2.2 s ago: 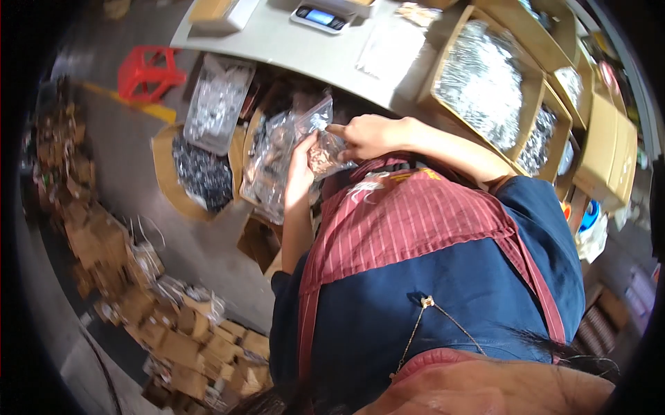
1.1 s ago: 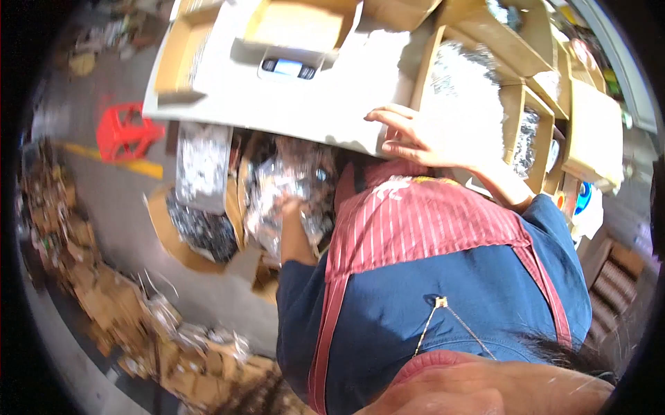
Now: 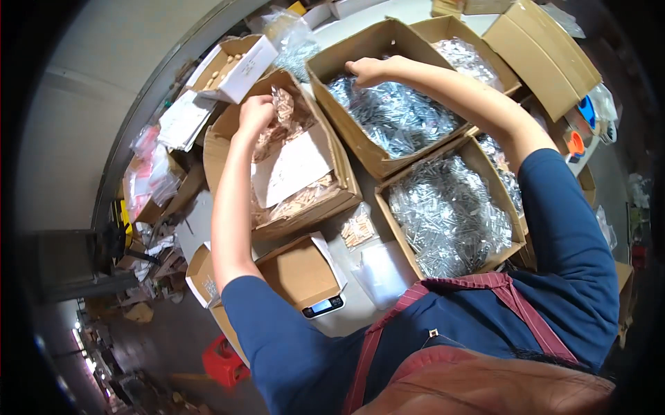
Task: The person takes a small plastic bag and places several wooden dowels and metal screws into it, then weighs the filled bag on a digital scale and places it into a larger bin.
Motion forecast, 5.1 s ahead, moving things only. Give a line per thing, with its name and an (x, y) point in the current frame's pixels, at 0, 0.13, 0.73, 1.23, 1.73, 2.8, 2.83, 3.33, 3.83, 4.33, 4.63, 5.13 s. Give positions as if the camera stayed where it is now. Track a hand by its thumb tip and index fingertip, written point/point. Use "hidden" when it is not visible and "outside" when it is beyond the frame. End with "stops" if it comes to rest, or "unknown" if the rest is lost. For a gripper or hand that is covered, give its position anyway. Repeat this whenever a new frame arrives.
small packet of wooden dowels: (283, 108) (266, 122) (319, 190) (437, 187) (495, 170) hidden hidden (522, 160) (521, 163) (517, 160) (528, 190) (506, 208)
small packet of long bluish bolts: hidden (345, 96) (342, 91) (404, 180) (479, 186) (518, 192) (520, 194) (515, 205) (515, 207) (516, 204) (514, 207) (494, 229)
small packet of silver fittings: hidden hidden hidden hidden (425, 78) (529, 158) (520, 163) hidden hidden hidden hidden hidden
small packet of round black caps: hidden hidden hidden hidden hidden hidden hidden hidden (518, 132) (529, 138) (506, 174) hidden
flat pack of empty clear bags: hidden hidden hidden hidden hidden (568, 134) (568, 134) (541, 139) stops
left hand: (276, 112)/(277, 110) (253, 127)/(261, 119) (270, 185)/(290, 160) (373, 201)/(392, 173) (461, 172)/(466, 165) (509, 163)/(504, 163) (512, 164)/(508, 166) (506, 179)/(513, 187) (508, 183)/(513, 187) (509, 178)/(511, 184) (509, 178)/(509, 181) (479, 206)/(477, 200)
right hand: (360, 91)/(354, 73) (340, 105)/(330, 82) (327, 76)/(325, 76) (413, 100)/(392, 94) (415, 79)/(422, 75) (539, 145)/(524, 157) (539, 152)/(524, 164) (543, 168)/(543, 169) (521, 140)/(518, 134) (536, 139)/(528, 145) (503, 161)/(503, 162) (475, 129)/(471, 134)

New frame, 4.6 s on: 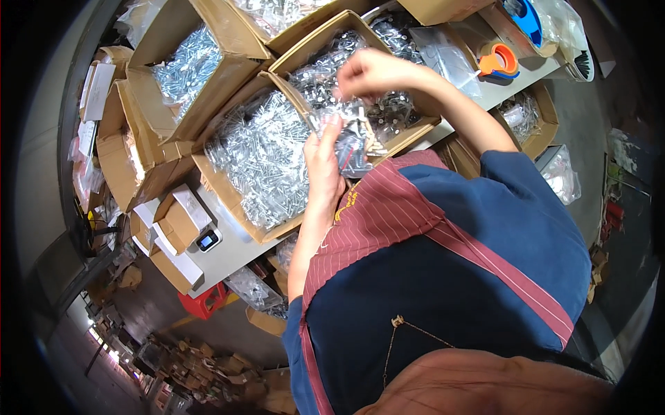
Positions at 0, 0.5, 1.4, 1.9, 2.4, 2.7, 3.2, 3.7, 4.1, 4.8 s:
small packet of wooden dowels: (366, 133) (314, 161) (300, 183) (220, 218) (173, 241) (184, 219) stops
small packet of long bluish bolts: (350, 154) (304, 184) (305, 208) (280, 241) (205, 239) (187, 203) stops
small packet of thin silver screws: hidden hidden (242, 111) (257, 229) (195, 234) hidden hidden hidden hidden hidden
clear zip bag: hidden hidden hidden hidden hidden (234, 219) (238, 210) (225, 274) (250, 291) (265, 296)
left hand: (333, 119)/(346, 119) (275, 161)/(285, 149) (263, 202)/(272, 192) (226, 252)/(240, 230) (172, 263)/(174, 246) (175, 242)/(168, 232) (236, 215)/(239, 214) (215, 281)/(215, 280) (242, 296)/(242, 286) (250, 292)/(259, 288)
right hand: (341, 93)/(347, 92) (315, 54)/(316, 59) (226, 116)/(236, 106) (232, 249)/(239, 244) (218, 207)/(225, 207) (252, 179)/(249, 165) (254, 191)/(250, 185) (229, 253)/(226, 242) (244, 263)/(244, 261) (260, 302)/(263, 292)

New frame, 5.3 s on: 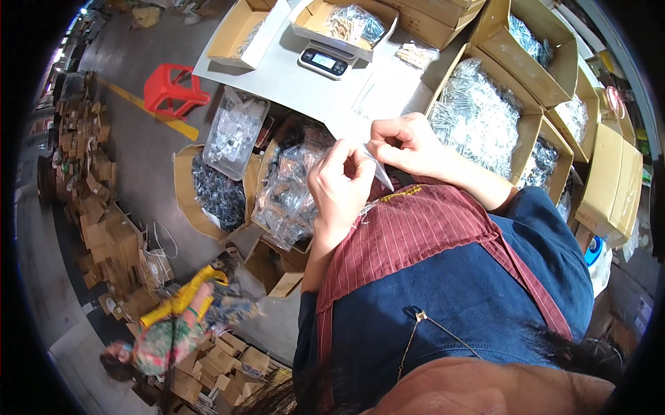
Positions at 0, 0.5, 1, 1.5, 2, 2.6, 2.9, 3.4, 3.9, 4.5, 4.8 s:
small packet of wooden dowels: (344, 26) (344, 26) (344, 26) (344, 26) (344, 26) (343, 36) (316, 18) (315, 57) (323, 71) (332, 83) (341, 93)
clear zip bag: (371, 159) (364, 150) (344, 136) (321, 112) (256, 88) (278, 78) (303, 84) (318, 83) (333, 82) (349, 92) (348, 95)
left hand: (359, 155)/(357, 161) (346, 147)/(338, 129) (322, 145)/(315, 134) (291, 102)/(293, 98) (233, 84)/(238, 75) (267, 67)/(270, 56) (281, 68)/(286, 64) (301, 76)/(309, 74) (317, 78)/(330, 70) (325, 72)/(344, 66) (318, 81)/(331, 70)
right hand: (374, 147)/(384, 150) (378, 142)/(370, 138) (392, 122)/(365, 124) (437, 75)/(425, 71) (402, 27)/(390, 25) (350, 40)/(360, 25) (333, 18)/(339, 25) (336, 69)/(337, 64) (343, 84)/(333, 72) (373, 38)/(377, 33) (370, 25)/(369, 24)

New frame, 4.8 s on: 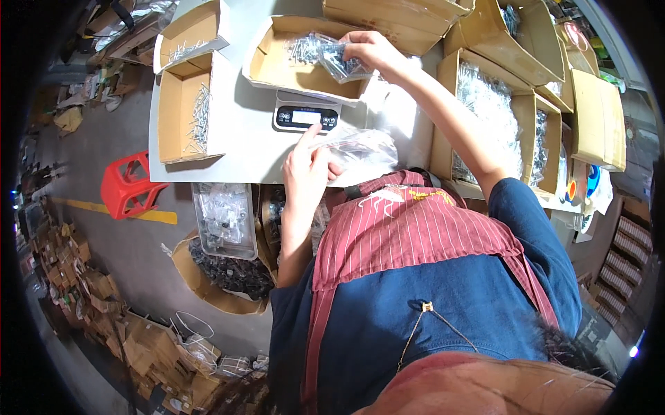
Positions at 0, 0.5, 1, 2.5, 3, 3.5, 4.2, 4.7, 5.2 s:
small packet of long bluish bolts: (344, 61) (351, 75) (365, 88) (350, 153) (356, 147) (354, 151) (345, 147) (352, 147) (353, 153)
small packet of silver fittings: hidden hidden hidden hidden hidden hidden (329, 63) (352, 102) (341, 133)
small packet of round black caps: hidden hidden hidden (321, 67) (322, 61) (347, 102) hidden hidden hidden
clear zip bag: (363, 155) (372, 152) (372, 155) (353, 154) (360, 144) (357, 149) (346, 144) (353, 147) (349, 149)
left hand: (323, 150)/(327, 127) (328, 142)/(333, 116) (330, 146)/(333, 122) (328, 165)/(325, 145) (336, 150)/(330, 126) (325, 142)/(320, 122) (322, 151)/(316, 129) (324, 141)/(315, 118) (322, 148)/(309, 124)
right hand: (344, 53)/(339, 49) (370, 46)/(352, 56) (386, 71)/(360, 69) (329, 108)/(333, 101) (334, 61)/(328, 52) (365, 97)/(328, 82) (329, 68)/(330, 59) (359, 99)/(345, 84) (351, 123)/(345, 120)

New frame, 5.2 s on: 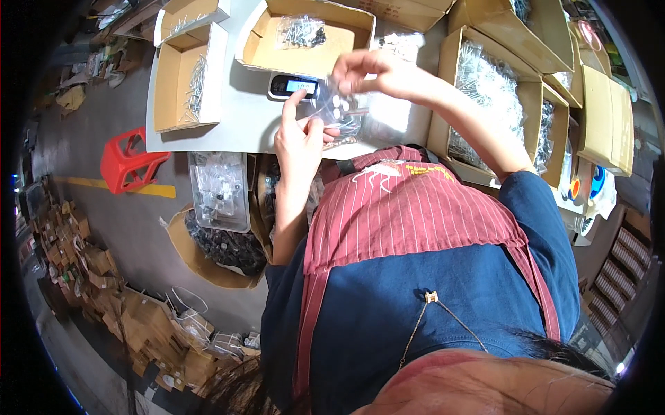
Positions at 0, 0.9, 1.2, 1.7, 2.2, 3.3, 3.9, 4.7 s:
small packet of black and white pegs: (316, 36) (315, 46) (319, 65) (340, 107) hidden hidden hidden hidden
small packet of thin silver screws: (296, 32) (296, 32) (296, 32) (296, 32) (291, 51) (333, 128) hidden hidden
clear zip bag: (343, 120) (338, 118) (337, 114) (338, 116) (334, 117) (335, 134) (337, 130) (340, 143)
left hand: (315, 118)/(303, 94) (310, 125)/(299, 100) (309, 116)/(302, 94) (310, 123)/(301, 99) (307, 127)/(297, 101) (317, 142)/(305, 112) (319, 145)/(306, 115) (320, 159)/(312, 127)
right hand: (345, 92)/(339, 89) (318, 40)/(316, 39) (335, 53)/(321, 58) (316, 39)/(312, 29) (304, 38)/(300, 40) (344, 112)/(331, 110) (353, 114)/(345, 110) (355, 131)/(355, 122)

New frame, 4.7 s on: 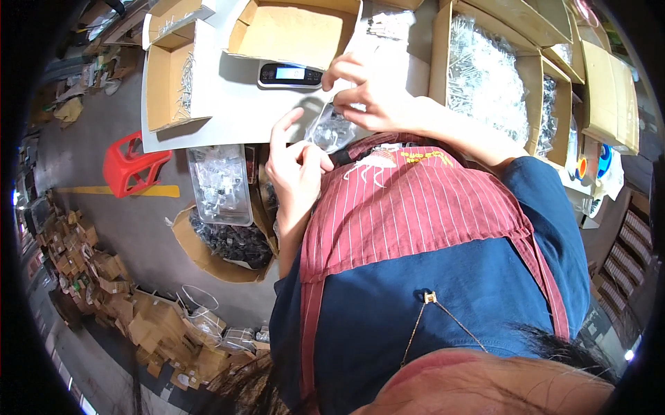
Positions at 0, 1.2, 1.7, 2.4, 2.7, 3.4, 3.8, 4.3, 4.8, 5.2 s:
small packet of black and white pegs: hidden (336, 137) (367, 84) (365, 73) (362, 101) (350, 108) (342, 101) (340, 106) stops
clear zip bag: (330, 128) (336, 141) (340, 117) (340, 112) (344, 116) (344, 123) (341, 126) (337, 130) (342, 126) (341, 123)
left hand: (310, 146)/(300, 114) (325, 142)/(327, 109) (324, 131)/(313, 96) (323, 131)/(312, 97) (329, 126)/(327, 95) (325, 123)/(335, 116) (329, 114)/(339, 122) (325, 114)/(333, 118) stops
right hand: (345, 114)/(344, 106) (349, 129)/(334, 123) (388, 73)/(372, 61) (382, 77)/(368, 55) (370, 90)/(354, 83) (356, 92)/(358, 100) (364, 100)/(347, 89) (359, 111)/(348, 99) (363, 114)/(344, 95) (363, 106)/(349, 98)

